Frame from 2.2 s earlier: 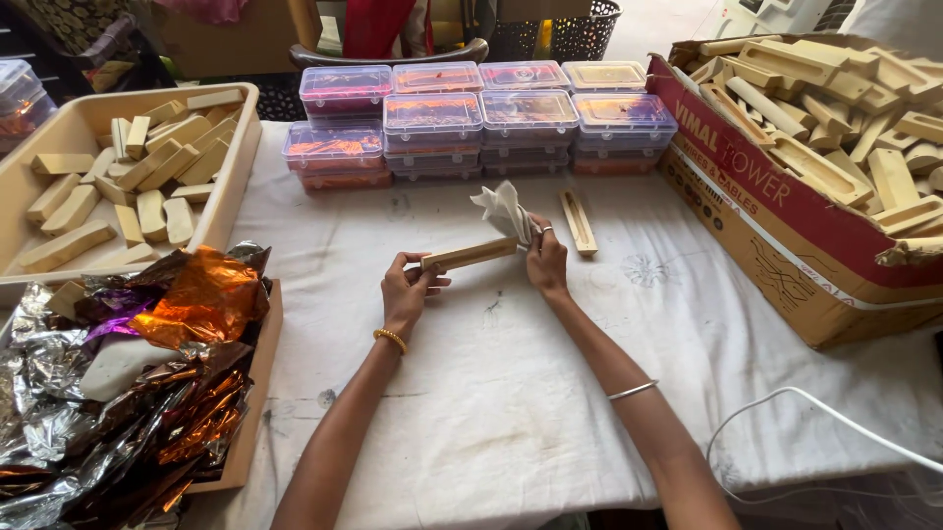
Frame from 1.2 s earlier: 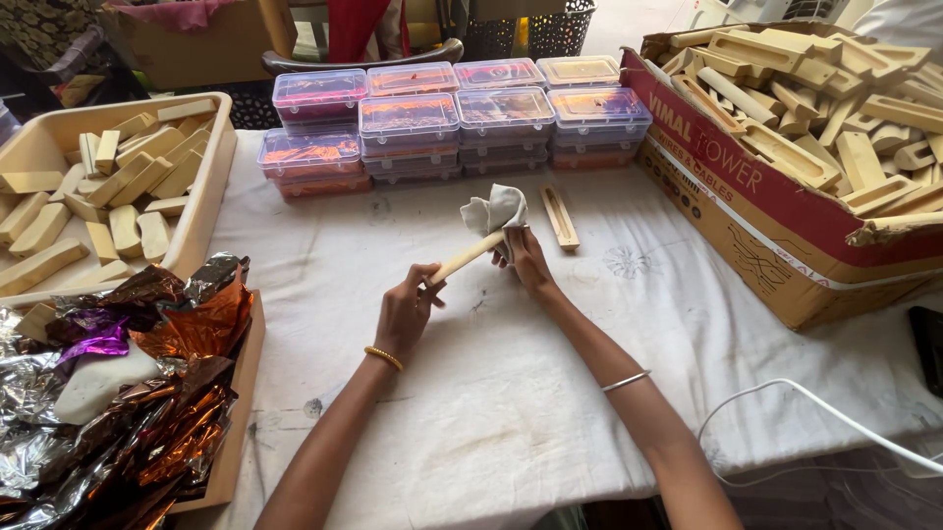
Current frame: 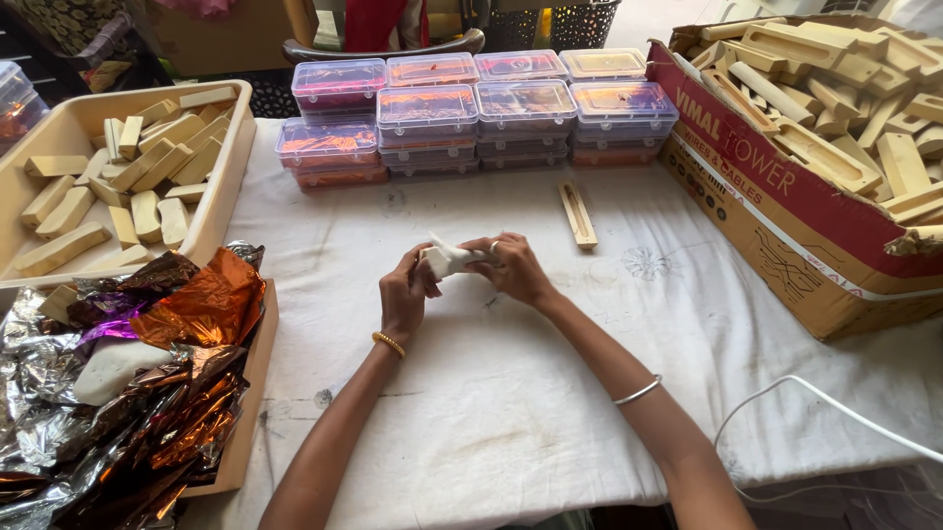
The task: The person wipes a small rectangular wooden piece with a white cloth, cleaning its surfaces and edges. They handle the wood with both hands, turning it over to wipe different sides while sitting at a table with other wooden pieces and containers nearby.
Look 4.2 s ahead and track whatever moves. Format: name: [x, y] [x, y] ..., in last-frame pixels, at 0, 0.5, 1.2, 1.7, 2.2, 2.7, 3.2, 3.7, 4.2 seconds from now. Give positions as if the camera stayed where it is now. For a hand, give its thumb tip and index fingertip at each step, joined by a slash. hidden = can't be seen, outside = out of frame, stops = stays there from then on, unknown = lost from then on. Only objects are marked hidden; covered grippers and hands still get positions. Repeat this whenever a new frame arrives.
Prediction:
grooved wooden piece: [466, 256] [472, 259] [466, 257] [460, 255] [471, 250] [474, 273] [475, 240] [480, 230] [461, 218]
white cloth: [446, 259] [434, 255] [456, 250] [472, 245] [495, 250] [484, 265] [484, 208] [475, 243] [458, 245]
left hand: [427, 260]/[433, 245] [435, 266]/[440, 258] [454, 279]/[438, 255] [451, 281]/[430, 241] [460, 290]/[436, 236] [465, 302]/[466, 252] [477, 297]/[457, 251] [467, 288]/[459, 258] [461, 283]/[448, 244]
right hand: [466, 266]/[459, 249] [464, 260]/[443, 242] [463, 261]/[459, 235] [481, 264]/[476, 247] [498, 260]/[490, 242] [486, 265]/[478, 252] [483, 220]/[496, 199] [478, 261]/[484, 231] [462, 264]/[466, 241]

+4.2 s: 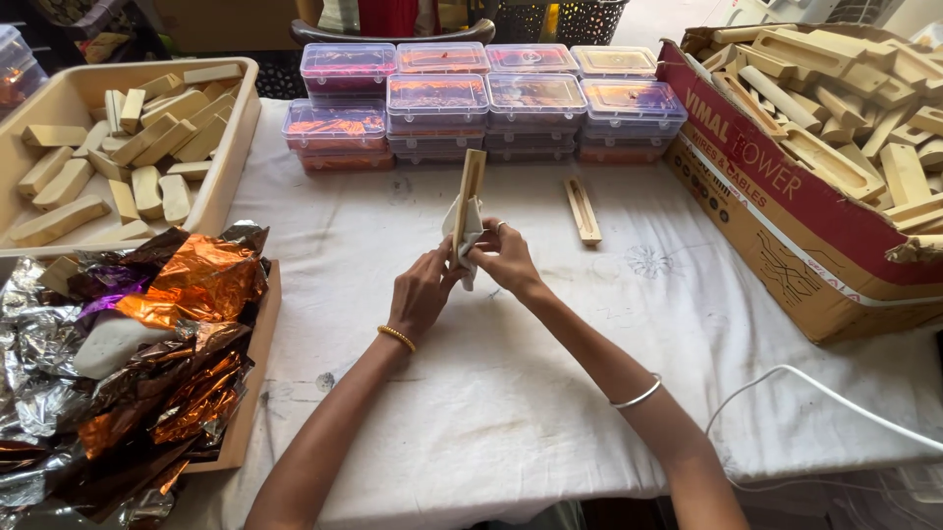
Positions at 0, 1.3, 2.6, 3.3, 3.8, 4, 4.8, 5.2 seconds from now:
grooved wooden piece: [467, 206] [481, 233] [491, 205] [479, 233] [479, 227] [482, 221] [467, 214] [497, 251]
white cloth: [463, 233] [506, 178] [477, 217] [471, 215] [480, 208] [462, 229] [463, 230] [526, 197]
left hand: [464, 271]/[453, 231] [464, 269]/[471, 276] [461, 270]/[450, 228] [471, 280]/[470, 251] [462, 269]/[462, 294] [457, 265]/[457, 287] [456, 263]/[466, 284] [477, 277]/[477, 306]
right hand: [466, 251]/[470, 229] [524, 191]/[510, 184] [481, 224]/[476, 216] [474, 238]/[474, 231] [493, 216]/[478, 218] [466, 236]/[458, 235] [495, 225]/[470, 216] [530, 199]/[513, 203]

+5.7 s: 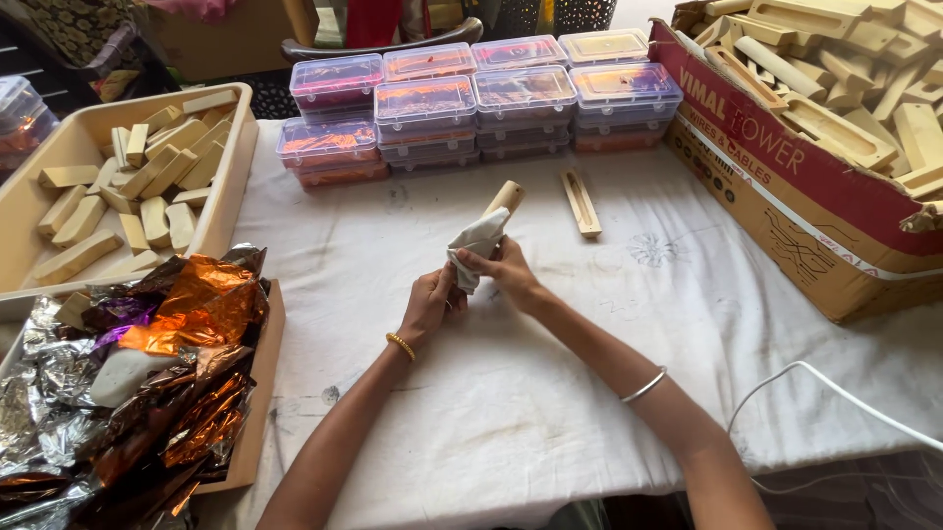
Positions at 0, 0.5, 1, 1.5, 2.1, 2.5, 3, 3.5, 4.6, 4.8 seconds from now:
grooved wooden piece: [485, 228] [493, 253] [493, 229] [505, 252] [521, 261] [502, 246] [513, 248] [465, 283] [479, 278] [482, 278]
white cloth: [476, 243] [523, 213] [481, 235] [527, 211] [535, 222] [494, 252] [498, 248] [470, 262] [479, 258] [513, 224]
left hand: [448, 261]/[464, 292] [479, 278]/[477, 290] [483, 285]/[474, 256] [489, 294]/[492, 259] [500, 309]/[507, 278] [495, 301]/[492, 273] [504, 320]/[490, 264] [427, 254]/[413, 238] [461, 292]/[440, 277] [459, 294]/[441, 275]
right hand: [465, 256]/[470, 241] [518, 204]/[528, 203] [487, 224]/[497, 216] [542, 197]/[532, 207] [546, 198]/[536, 214] [500, 227]/[489, 244] [507, 217]/[497, 223] [471, 255]/[488, 243] [478, 266]/[484, 251] [520, 217]/[528, 217]

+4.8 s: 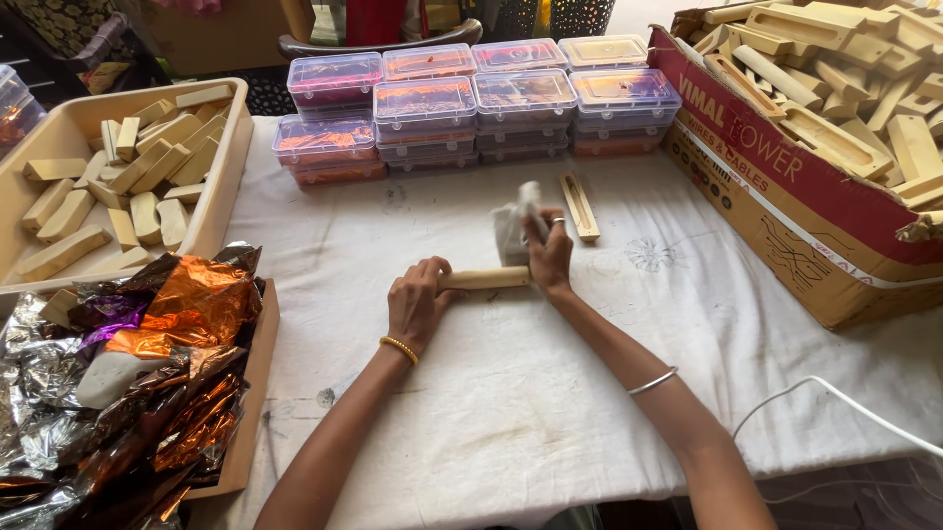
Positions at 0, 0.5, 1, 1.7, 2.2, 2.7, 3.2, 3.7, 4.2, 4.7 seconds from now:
grooved wooden piece: [486, 278] [467, 277] [483, 259] [484, 257] [475, 262] [494, 262] [477, 256] [490, 254] [500, 249] [486, 233]
white cloth: [517, 225] [465, 274] [461, 272] [454, 272] [475, 249] [460, 271] [489, 239] [494, 220] [513, 220] [472, 230]
left hand: [463, 294]/[444, 274] [444, 281]/[422, 251] [451, 293]/[446, 258] [451, 286]/[450, 253] [454, 282]/[445, 252] [464, 286]/[443, 240] [454, 277]/[447, 241] [470, 284]/[468, 247] [468, 282]/[476, 252] [469, 280]/[463, 244]
right hand: [524, 218]/[532, 218] [466, 289]/[459, 269] [463, 293]/[459, 269] [462, 286]/[460, 275] [485, 252]/[479, 245] [458, 279]/[453, 265] [516, 247]/[511, 225] [512, 229]/[505, 218] [545, 214]/[524, 228] [495, 246]/[481, 247]

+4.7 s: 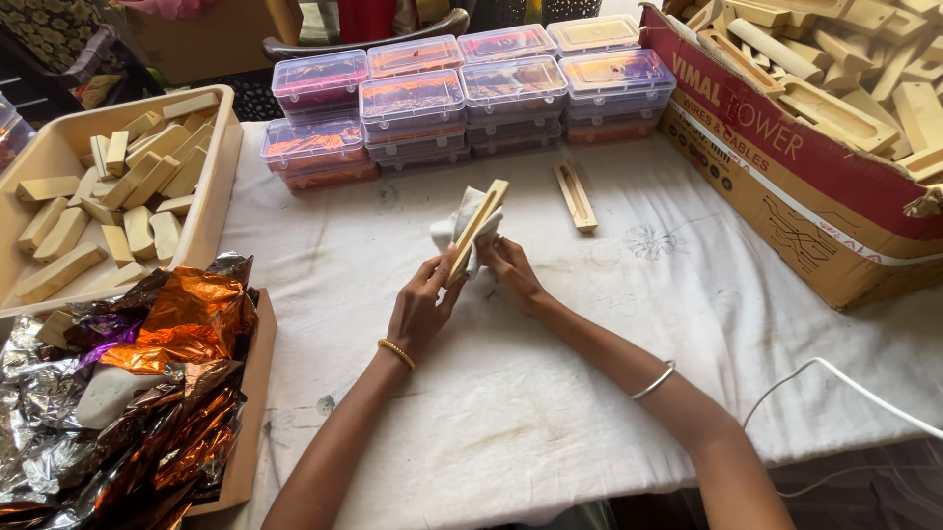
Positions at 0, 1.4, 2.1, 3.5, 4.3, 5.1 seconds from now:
grooved wooden piece: [474, 230] [451, 256] [421, 264] [359, 248] stops
grooved wooden piece: [575, 196] [575, 196] [575, 196] [472, 259] stops
white cloth: [463, 227] [499, 230] [542, 196] [518, 207] [457, 261] [497, 234]
left hand: [461, 278]/[452, 242] [446, 269]/[428, 254] [434, 273]/[428, 270] [442, 286]/[428, 252] [456, 289]/[433, 244] [460, 295]/[439, 242]
right hand: [486, 242]/[473, 244] [500, 227]/[493, 245] [542, 209]/[552, 196] [533, 216]/[537, 198] [463, 284]/[456, 274] [491, 249]/[495, 243]

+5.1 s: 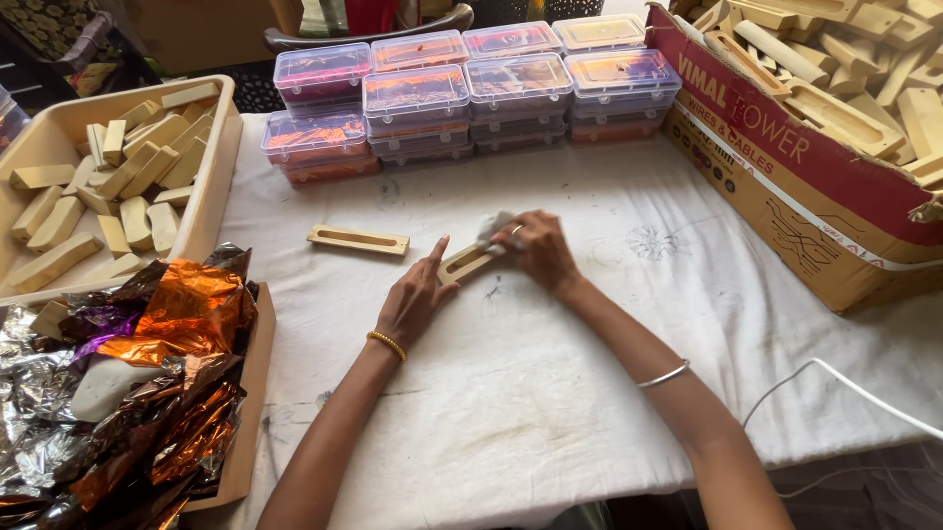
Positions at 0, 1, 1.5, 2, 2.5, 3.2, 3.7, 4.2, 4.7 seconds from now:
white cloth: [498, 230] [492, 234] [466, 263] [466, 264] [460, 269] [456, 256] [516, 230] [500, 228] [460, 262]
left hand: [460, 291]/[441, 237] [460, 288]/[452, 248] [459, 290]/[449, 252] [459, 286]/[445, 254] [460, 292]/[446, 259] [456, 286]/[436, 246] [454, 288]/[437, 238] [458, 288]/[443, 244] [455, 287]/[440, 246]
right hand: [492, 245]/[497, 238] [486, 253]/[500, 226] [463, 277]/[469, 247] [481, 271]/[477, 252] [458, 285]/[459, 257] [455, 277]/[458, 247] [491, 243]/[491, 219] [495, 238]/[494, 224] [456, 281]/[444, 253]

